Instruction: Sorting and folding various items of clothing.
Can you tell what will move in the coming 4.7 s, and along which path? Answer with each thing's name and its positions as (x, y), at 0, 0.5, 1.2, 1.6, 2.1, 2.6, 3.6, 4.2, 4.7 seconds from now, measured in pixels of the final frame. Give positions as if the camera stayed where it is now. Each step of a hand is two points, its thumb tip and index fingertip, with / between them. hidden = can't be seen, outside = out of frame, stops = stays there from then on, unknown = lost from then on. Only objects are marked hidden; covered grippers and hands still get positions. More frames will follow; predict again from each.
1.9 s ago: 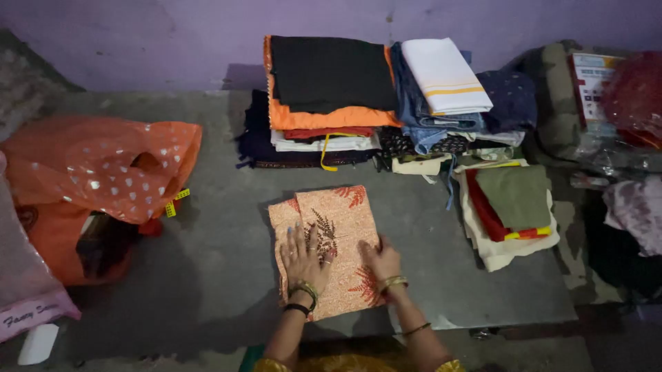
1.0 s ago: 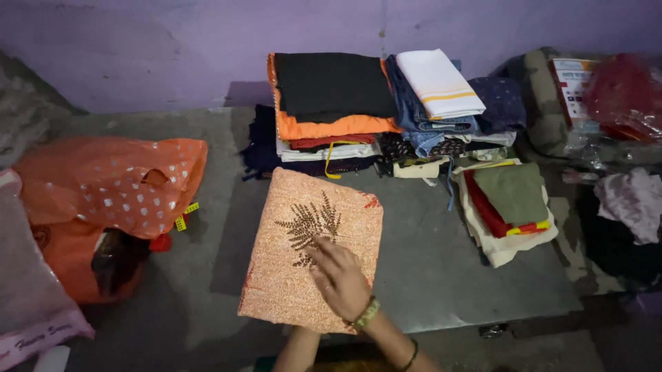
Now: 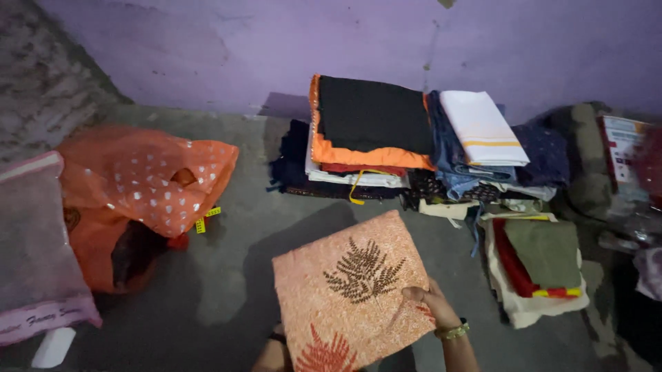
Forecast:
folded peach leaf-print cloth: (354, 292) (367, 242) (367, 112) (369, 112) (368, 120) (368, 120) hidden hidden hidden
left hand: (286, 302)/(324, 296) (312, 260)/(314, 246) (326, 106)/(310, 103) (369, 103)/(348, 65) (370, 122)/(354, 87) (401, 137)/(390, 114) outside outside outside
right hand: (407, 290)/(403, 275) (423, 265)/(423, 248) (419, 132)/(421, 105) (392, 92)/(396, 69) (381, 116)/(390, 92) (422, 142)/(432, 121) outside outside outside

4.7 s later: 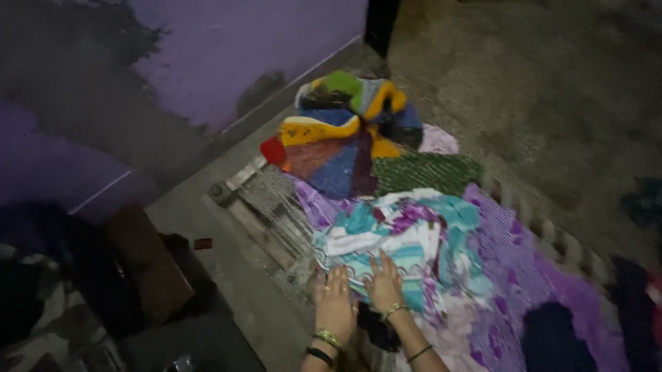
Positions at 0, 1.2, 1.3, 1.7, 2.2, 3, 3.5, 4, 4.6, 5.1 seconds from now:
turquoise, white and purple floral cloth: (401, 240) (412, 310) (425, 310) (395, 277) (438, 275) (371, 232) (377, 228) (367, 250) (385, 226) (353, 224)
left hand: (355, 305)/(342, 269) (336, 284)/(335, 275) (336, 265)/(345, 262) (334, 226)/(340, 218) (412, 304)/(415, 256) (357, 246)/(357, 237) (358, 254)/(352, 252) (376, 263)/(365, 238) (381, 194)/(390, 185) (258, 174)/(258, 167)
right hand: (366, 280)/(370, 255) (329, 341)/(338, 315) (368, 321)/(390, 296) (430, 321)/(437, 305) (495, 284)/(498, 265) (397, 260)/(421, 212) (443, 229)/(443, 220) (393, 219)/(393, 211) (410, 226)/(405, 207) (453, 243)/(448, 233)

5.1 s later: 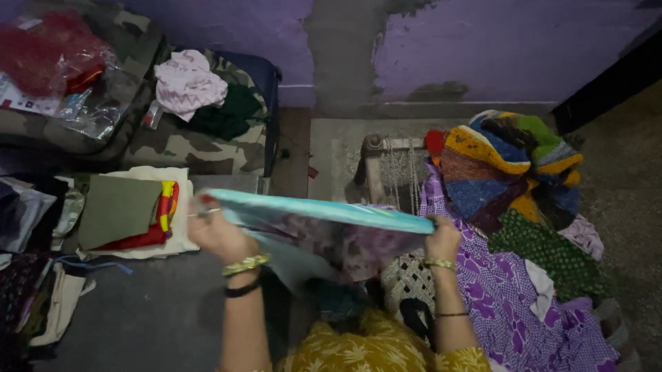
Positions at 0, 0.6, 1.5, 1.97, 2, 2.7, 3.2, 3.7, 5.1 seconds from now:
turquoise, white and purple floral cloth: (326, 232) (343, 232) (325, 216) (350, 213) (350, 213) (355, 240) (357, 228) (358, 236) (383, 235)
left hand: (207, 200)/(205, 192) (368, 251)/(358, 200) (255, 172)/(251, 168) (279, 178)/(275, 167) (278, 178)/(275, 166) (350, 222)/(347, 210) (323, 197)/(318, 189) (385, 246)/(382, 217) (360, 262)/(351, 240)
right hand: (432, 226)/(427, 217) (369, 244)/(370, 228) (415, 242)/(420, 227) (452, 220)/(449, 200) (453, 220)/(450, 200) (399, 248)/(396, 232) (445, 219)/(437, 219) (365, 249)/(368, 224) (413, 205)/(417, 198)

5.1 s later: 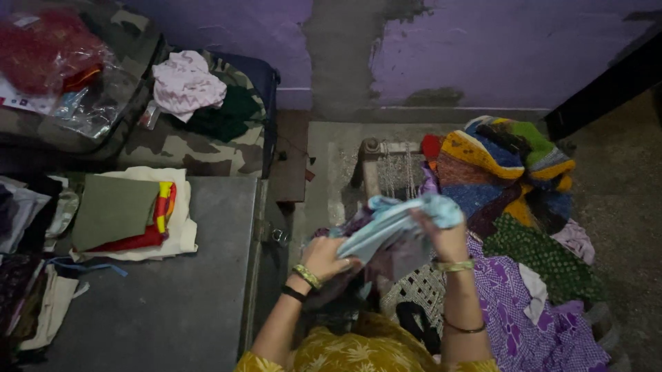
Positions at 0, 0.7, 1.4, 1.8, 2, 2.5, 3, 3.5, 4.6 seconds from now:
turquoise, white and purple floral cloth: (383, 238) (340, 219) (337, 240) (349, 252) (337, 251) (345, 252) (344, 252) (339, 260) (330, 258)
left hand: (360, 264)/(351, 243) (358, 229)/(363, 230) (333, 233)/(325, 237) (350, 243)/(333, 223) (371, 271)/(368, 244) (359, 256)/(356, 247) (376, 261)/(374, 246) (371, 255)/(372, 239) (365, 245)/(361, 238)
right hand: (413, 209)/(417, 202) (364, 223)/(377, 197) (354, 261)/(358, 250) (364, 245)/(366, 240) (359, 252)/(360, 248) (368, 261)/(372, 253) (381, 240)/(384, 213) (379, 254)/(382, 222) (377, 242)/(379, 233)

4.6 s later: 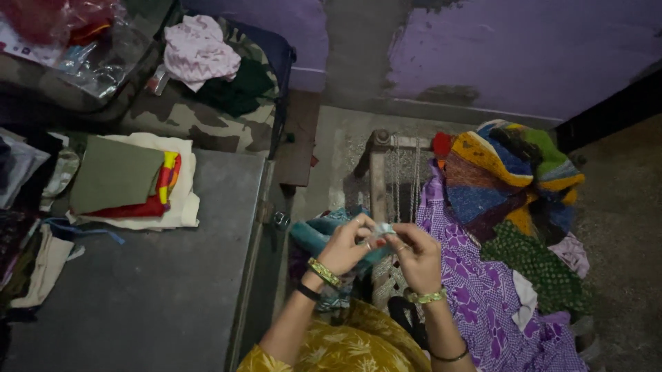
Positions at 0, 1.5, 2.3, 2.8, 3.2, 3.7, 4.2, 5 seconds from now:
turquoise, white and purple floral cloth: (339, 248) (381, 254) (365, 266) (376, 259) (377, 258) (369, 257) (390, 251) (393, 257)
left hand: (377, 239)/(372, 231) (362, 236)/(349, 228) (383, 246)/(377, 228) (371, 245)/(365, 233) (369, 249)/(366, 235) (362, 249)/(354, 228) (316, 215)/(314, 205) (355, 253)/(360, 246)
right hand: (390, 237)/(392, 229) (469, 234)/(471, 230) (413, 256)/(398, 246) (429, 241)/(428, 235) (420, 247)/(419, 237) (411, 254)/(410, 243) (492, 251)/(481, 232) (486, 248)/(485, 242)

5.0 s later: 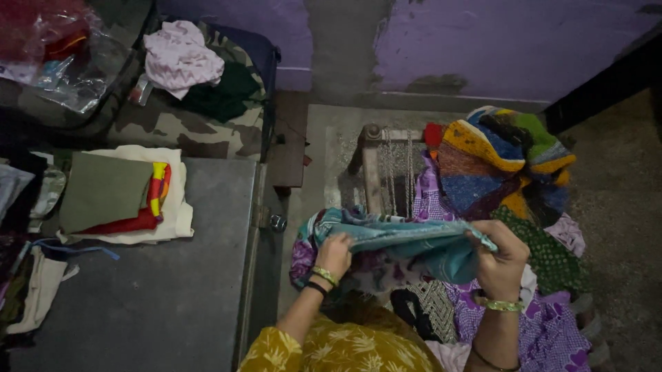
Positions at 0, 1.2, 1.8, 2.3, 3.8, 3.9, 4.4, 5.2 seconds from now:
turquoise, white and purple floral cloth: (385, 250) (381, 227) (366, 240) (331, 242) (396, 259) (397, 261) (403, 260) (395, 245)
left hand: (348, 251)/(353, 243) (297, 188)/(297, 182) (271, 204)/(270, 200) (363, 233)/(369, 224) (348, 265)/(333, 249) (341, 277)/(326, 251) (319, 254)/(324, 256) (249, 213)/(249, 202)
right hand: (472, 233)/(471, 227) (491, 214)/(487, 208) (467, 245)/(466, 240) (364, 235)/(365, 210) (504, 281)/(494, 255) (510, 289)/(494, 263) (518, 280)/(500, 266) (533, 227)/(532, 230)

